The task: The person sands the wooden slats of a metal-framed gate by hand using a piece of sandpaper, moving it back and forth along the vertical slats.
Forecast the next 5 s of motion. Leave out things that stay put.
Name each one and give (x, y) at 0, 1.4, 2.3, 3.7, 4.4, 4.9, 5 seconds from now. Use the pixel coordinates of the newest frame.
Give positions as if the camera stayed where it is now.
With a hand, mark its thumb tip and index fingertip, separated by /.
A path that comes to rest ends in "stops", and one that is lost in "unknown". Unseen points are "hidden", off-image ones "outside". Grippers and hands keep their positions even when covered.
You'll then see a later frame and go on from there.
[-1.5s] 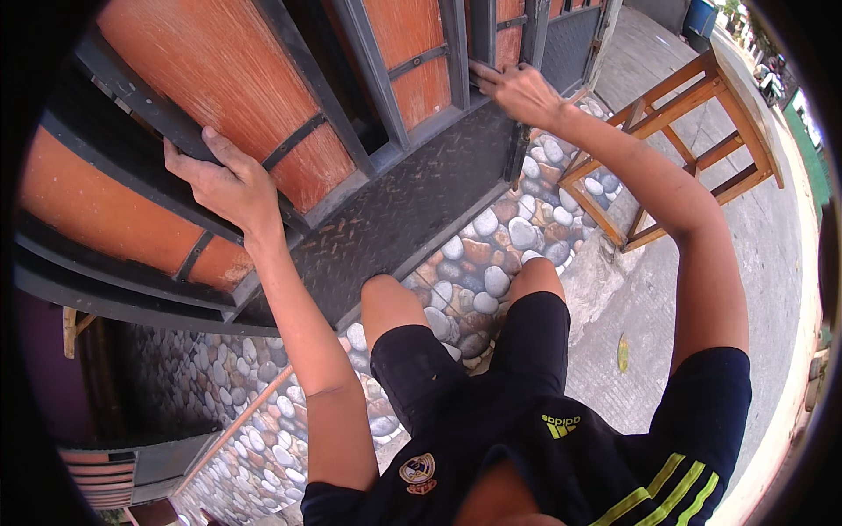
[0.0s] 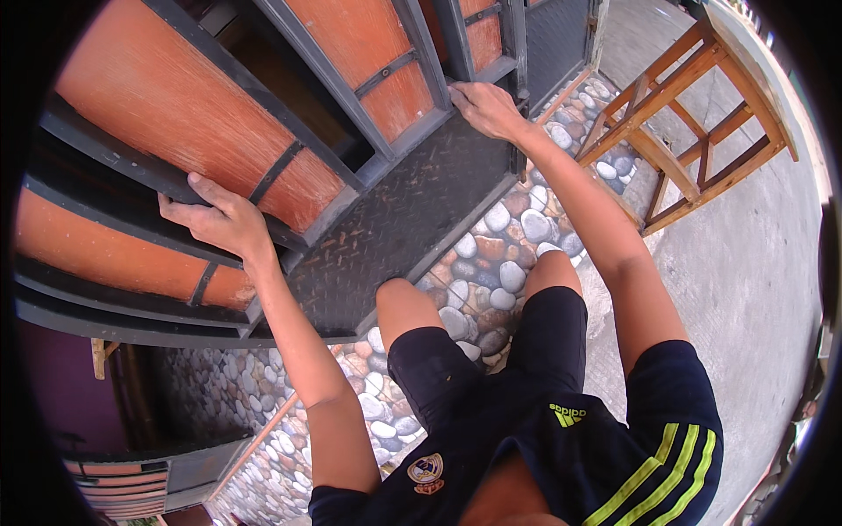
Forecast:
folded piece of sandpaper: (455, 89) (492, 266) (495, 306) (672, 266) (634, 338) (530, 20) outside
left hand: (194, 171)/(166, 183) (440, 177)/(439, 181) outside unknown
right hand: (454, 95)/(456, 99) (505, 259)/(491, 260) (501, 299)/(494, 300) (696, 264)/(674, 269) (662, 339)/(623, 342) (579, 2)/(550, 50) outside

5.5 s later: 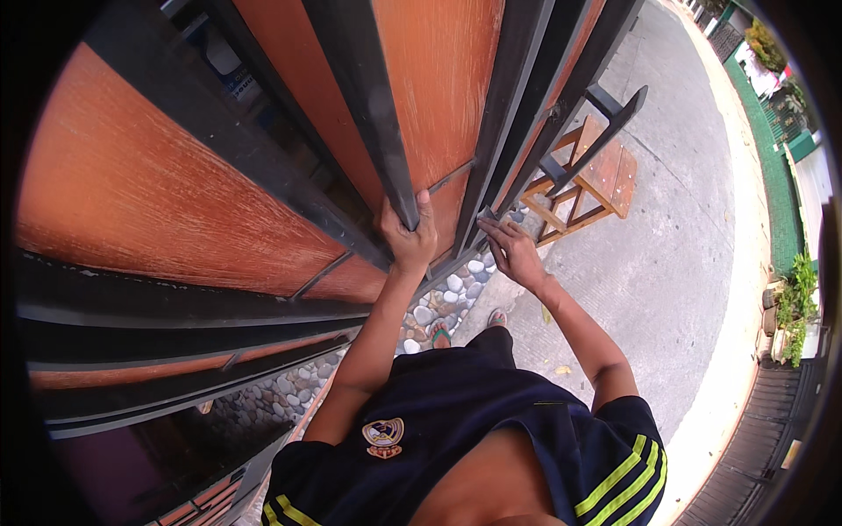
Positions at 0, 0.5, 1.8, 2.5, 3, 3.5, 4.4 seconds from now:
folded piece of sandpaper: (485, 220) (494, 197) (500, 183) (501, 179) (503, 142) (483, 194) (526, 185)
left hand: (425, 192)/(414, 190) (429, 187)/(419, 180) (424, 181)/(413, 176) (423, 176)/(410, 174) (417, 178)/(407, 180) (418, 175)/(406, 172) (409, 185)/(390, 178)
right hand: (492, 241)/(482, 223) (502, 209)/(486, 192) (525, 203)/(496, 180) (524, 197)/(496, 179) (515, 164)/(495, 142) (492, 206)/(479, 191) (548, 182)/(532, 183)

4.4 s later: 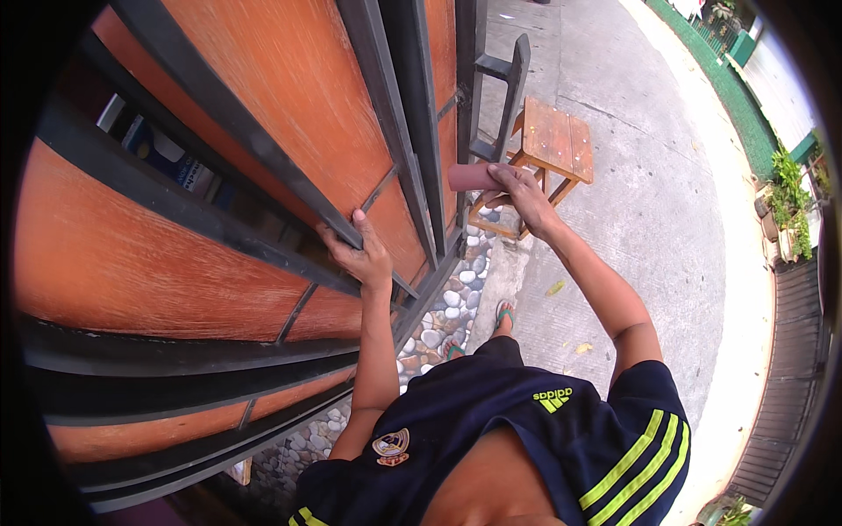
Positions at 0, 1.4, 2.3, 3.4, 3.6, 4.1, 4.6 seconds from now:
folded piece of sandpaper: (472, 178) (514, 162) outside (437, 30) outside outside (436, 55)
left hand: (359, 209)/(342, 209) (407, 263)/(377, 264) (342, 162)/(314, 154) (343, 157)/(312, 153) (340, 156)/(307, 153) (333, 160)/(305, 153) (343, 152)/(314, 149)
right hand: (492, 168)/(479, 174) (528, 183)/(506, 155) outside (467, 63)/(429, 38) outside outside (467, 89)/(445, 67)

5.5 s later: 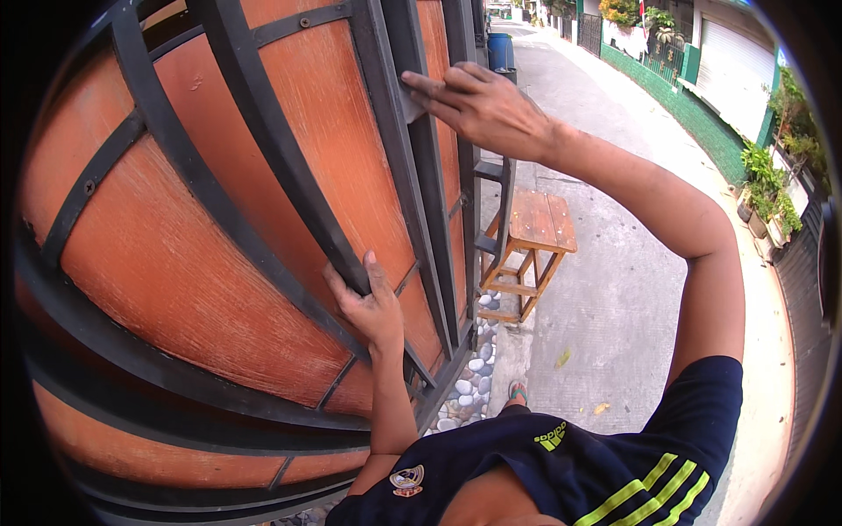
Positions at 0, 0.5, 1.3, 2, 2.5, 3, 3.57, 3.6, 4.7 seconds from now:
folded piece of sandpaper: (413, 99) (431, 183) outside outside (440, 214) (442, 262) (432, 256) (440, 266) (423, 205)
left hand: (368, 251)/(345, 248) (375, 254)/(353, 249) (370, 256)/(348, 252) (377, 250)/(351, 247) (372, 245)/(349, 240) (363, 251)/(340, 243) (361, 256)/(329, 246) (365, 254)/(333, 245) (358, 255)/(320, 247)
right hand: (451, 112)/(419, 92) (456, 186)/(442, 179) (431, 18)/outside (439, 15)/(404, 1) (455, 225)/(435, 219) (455, 267)/(437, 260) (447, 265)/(434, 255) (453, 278)/(442, 270) (454, 223)/(431, 212)

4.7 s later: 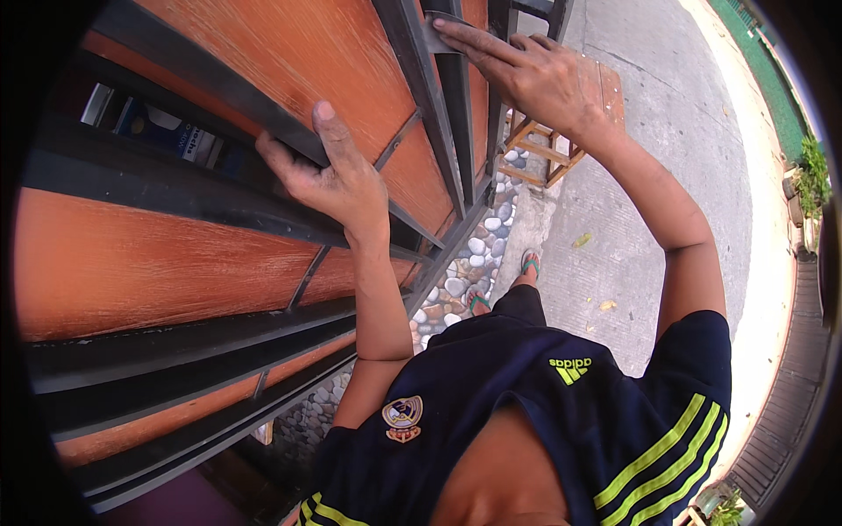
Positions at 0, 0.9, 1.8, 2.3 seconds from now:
folded piece of sandpaper: (443, 33) (464, 147) hidden hidden
left hand: (325, 100)/(279, 95) (329, 97)/(262, 95) (332, 94)/(286, 90) (325, 127)/(263, 127)
right hand: (488, 62)/(455, 43) (477, 158)/(461, 146) (517, 221)/(517, 222) (600, 321)/(603, 327)

